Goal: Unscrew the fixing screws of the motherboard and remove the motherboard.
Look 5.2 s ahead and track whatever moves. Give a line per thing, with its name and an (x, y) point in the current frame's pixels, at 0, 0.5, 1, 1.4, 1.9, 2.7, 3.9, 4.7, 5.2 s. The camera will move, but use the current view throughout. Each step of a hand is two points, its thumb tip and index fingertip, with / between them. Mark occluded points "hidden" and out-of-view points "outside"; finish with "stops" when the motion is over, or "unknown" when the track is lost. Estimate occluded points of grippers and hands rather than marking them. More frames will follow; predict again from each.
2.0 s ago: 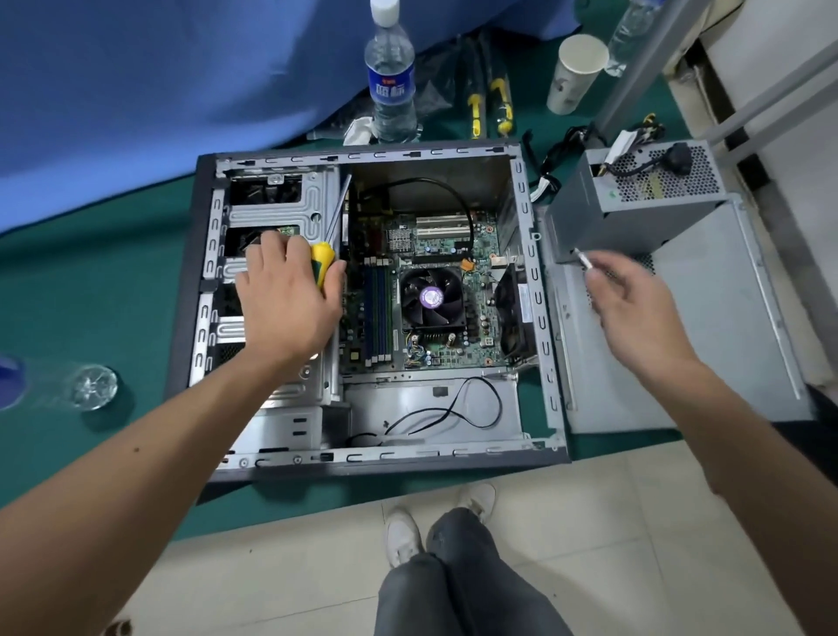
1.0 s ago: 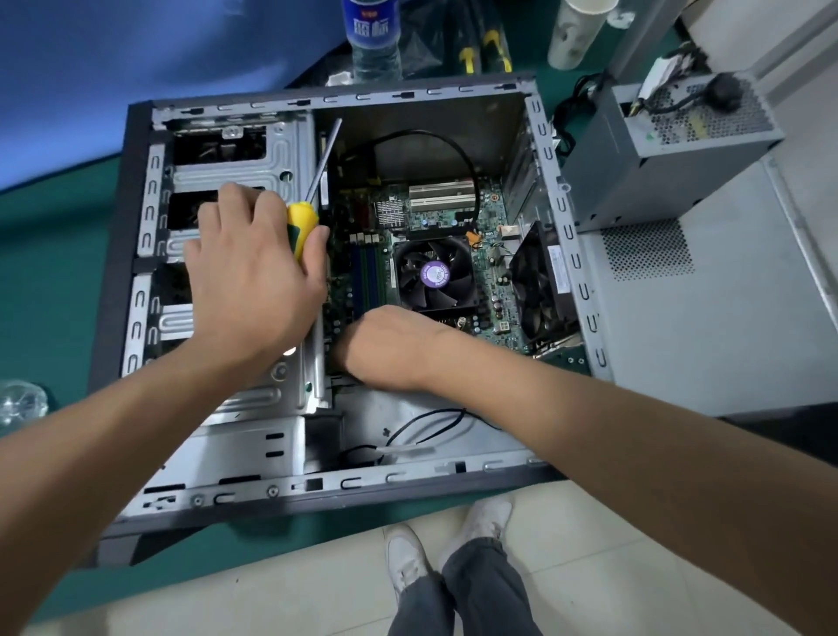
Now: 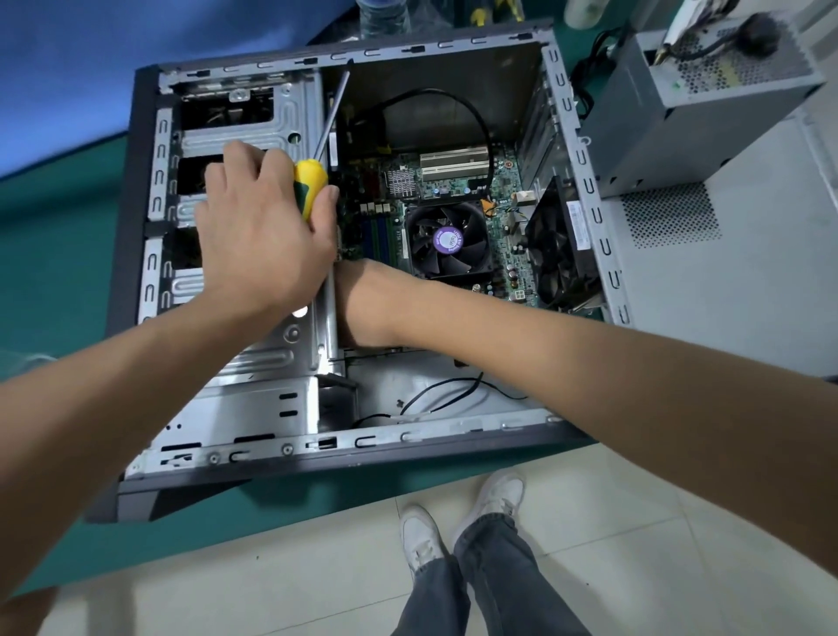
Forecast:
right hand: (334, 309)/(346, 315) (346, 302)/(336, 307) (341, 303)/(329, 310) (332, 308)/(329, 309) (336, 304)/(328, 311) (348, 306)/(351, 308) (345, 303)/(349, 313) (366, 310)/(369, 314) (366, 304)/(361, 306)

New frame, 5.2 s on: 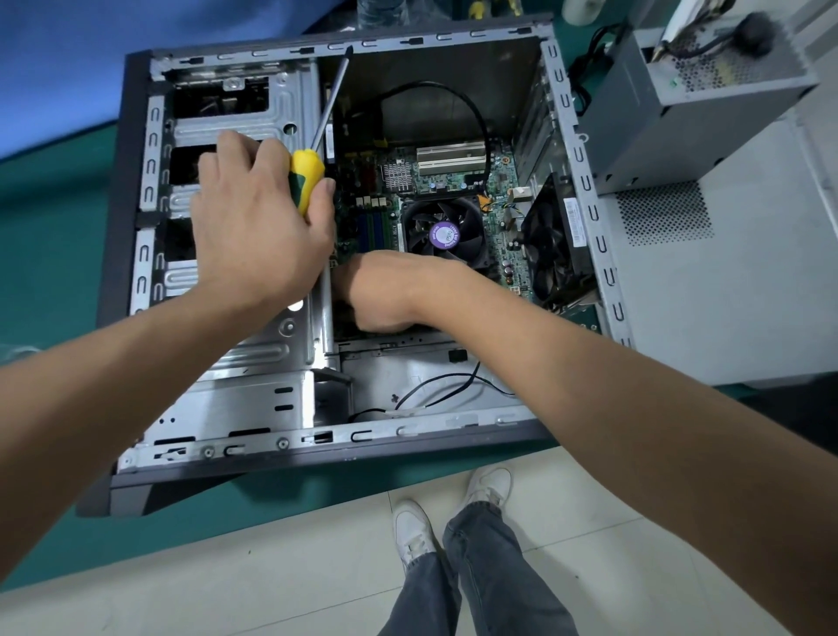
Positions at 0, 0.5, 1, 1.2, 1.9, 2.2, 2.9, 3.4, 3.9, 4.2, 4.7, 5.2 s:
yellow and green screwdriver: (306, 167) (306, 167) (307, 168) (308, 168) (307, 177) (307, 183) (305, 189) (308, 192) (313, 192) (311, 193) (269, 215) (261, 217)
metal tweezers: hidden hidden hidden hidden hidden (587, 177) (589, 295) (630, 259) (630, 274) (624, 297) hidden hidden
left hand: (321, 174)/(277, 176) (321, 173)/(277, 175) (321, 174)/(278, 176) (321, 174)/(278, 176) (319, 178)/(276, 183) (323, 180)/(278, 188) (323, 176)/(278, 189) (323, 177)/(283, 192) (323, 176)/(286, 196) (318, 170)/(287, 196) (267, 202)/(237, 215) (276, 204)/(221, 200)
right hand: (362, 298)/(356, 300) (335, 316)/(344, 325) (334, 329)/(338, 331) (335, 332)/(340, 335) (405, 324)/(411, 327) (553, 219)/(548, 220) (589, 318)/(587, 321) (623, 273)/(609, 276) (629, 294)/(632, 291) (654, 239)/(645, 240) (531, 141)/(572, 76) (529, 142)/(555, 74)

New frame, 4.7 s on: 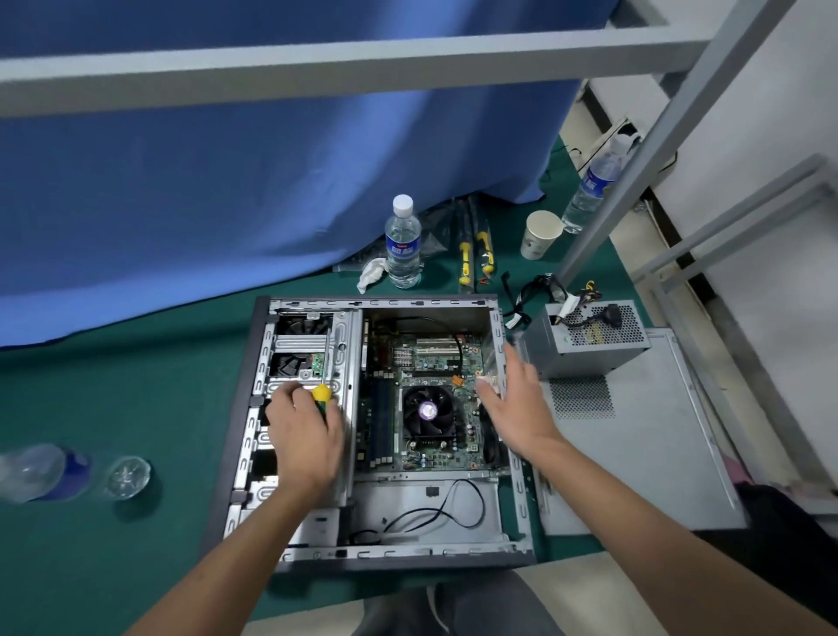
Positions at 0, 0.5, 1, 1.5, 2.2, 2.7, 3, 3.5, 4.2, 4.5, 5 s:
green motherboard with CPU fan: (423, 403) (423, 403) (427, 375) (420, 372) (426, 397) (426, 397) (426, 397) (432, 381) (409, 382) stops
black cable with orange connector: (445, 327) (445, 327) (445, 327) (445, 327) (465, 328) (446, 314) stops
left hand: (325, 398)/(305, 400) (329, 399)/(298, 393) (430, 433)/(443, 373) (432, 443)/(438, 390) (457, 345)/(464, 336) (447, 410)/(463, 386) (453, 386)/(466, 369) (430, 459)/(426, 388) (396, 439)/(401, 394) (394, 440)/(403, 396) (389, 443)/(401, 398)

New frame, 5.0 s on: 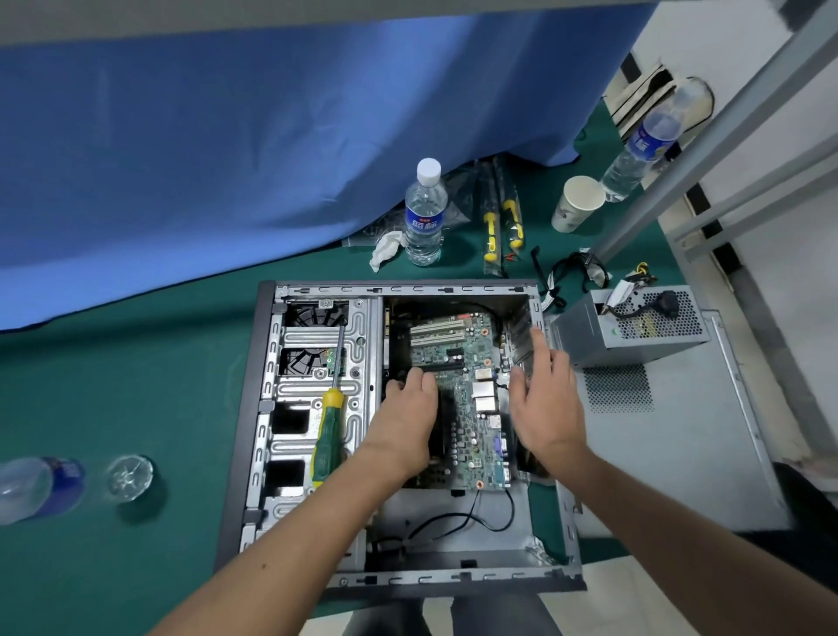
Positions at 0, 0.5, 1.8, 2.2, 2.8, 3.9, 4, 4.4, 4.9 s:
green motherboard with CPU fan: (448, 400) (452, 411) (523, 422) (551, 427) (547, 426) (722, 526) (737, 536) (776, 538) (716, 468)
left hand: (415, 448)/(428, 397) (424, 461)/(425, 391) (489, 474)/(494, 378) (541, 468)/(541, 369) (454, 397)/(430, 386) (622, 415)/(604, 417) (632, 433)/(618, 434) (681, 509)/(659, 505) (654, 521)/(632, 476)
right hand: (515, 363)/(534, 327) (526, 362)/(540, 327) (540, 411)/(541, 325) (607, 428)/(614, 350) (612, 427)/(627, 355) (804, 566)/(724, 441) (820, 584)/(741, 460) (827, 597)/(763, 484) (743, 511)/(714, 428)

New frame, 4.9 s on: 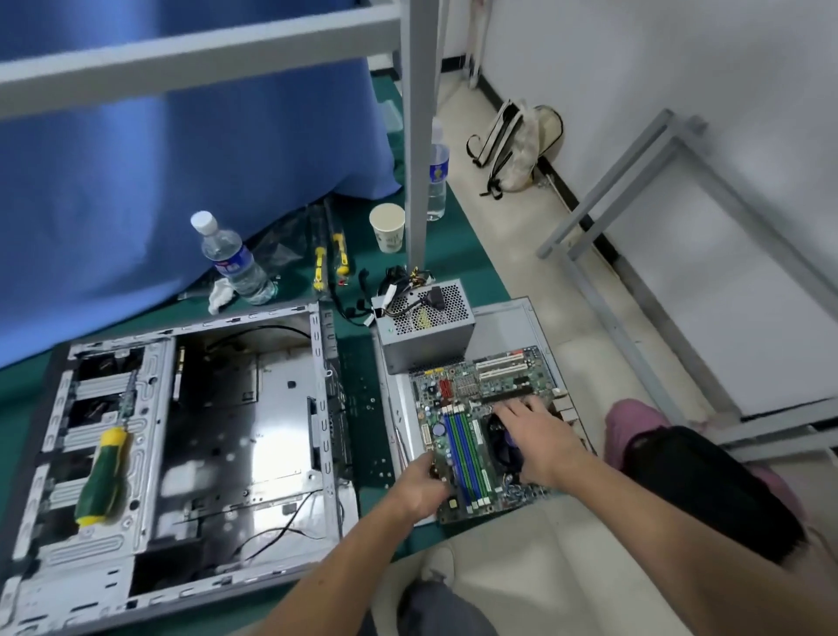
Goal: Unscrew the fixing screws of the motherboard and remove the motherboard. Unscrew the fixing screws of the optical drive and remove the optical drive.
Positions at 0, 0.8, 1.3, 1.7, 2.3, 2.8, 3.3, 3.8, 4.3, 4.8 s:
yellow and green screwdriver: (111, 446) (111, 446) (111, 446) (111, 441) (130, 412) (148, 409) (144, 408) (92, 393) (77, 391) (62, 388)
green motherboard with CPU fan: (491, 433) (482, 430) (437, 421) stops
left hand: (446, 494)/(440, 458) (433, 480)/(432, 458) (238, 437)/(253, 407) (116, 452)/(101, 450) (126, 421)/(124, 417) (117, 448)/(106, 397) stops
right hand: (525, 468)/(498, 399) (486, 463)/(481, 398) (313, 425)/(332, 372) (306, 447)/(320, 381) (128, 442)/(126, 403) (128, 410)/(152, 400) (129, 404)/(146, 397) (98, 381)/(111, 386) (26, 343)/(52, 343) (9, 350)/(53, 340)

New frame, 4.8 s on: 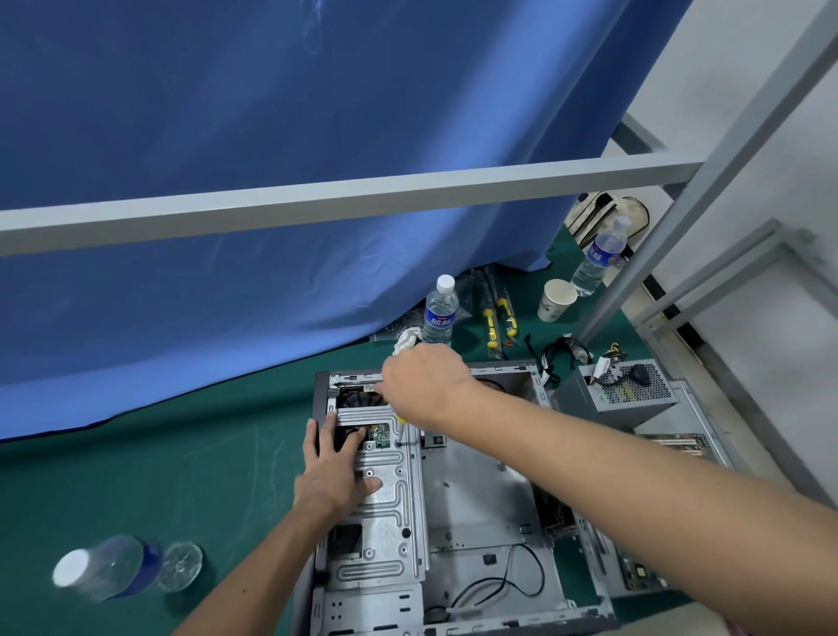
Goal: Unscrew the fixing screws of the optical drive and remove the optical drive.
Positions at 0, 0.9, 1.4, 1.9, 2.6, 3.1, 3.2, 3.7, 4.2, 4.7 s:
yellow and green screwdriver: (401, 418) (405, 406) (401, 408) (407, 409) (408, 410) (407, 409) (405, 411) (406, 412) (405, 406) (406, 401)
left hand: (376, 475)/(361, 425) (376, 475)/(361, 426) (376, 476)/(361, 426) (375, 476)/(360, 426) (376, 476)/(361, 426) (377, 476)/(361, 426) (378, 477)/(362, 427) (389, 460)/(378, 433) (398, 444)/(397, 441) (406, 442)/(396, 444)
right hand: (379, 381)/(396, 376) (410, 381)/(388, 378) (398, 405)/(379, 381) (388, 384)/(395, 366) (389, 391)/(405, 367) (404, 387)/(391, 374) (410, 403)/(389, 384) (391, 390)/(399, 365) (405, 380)/(389, 367) (422, 379)/(386, 366)

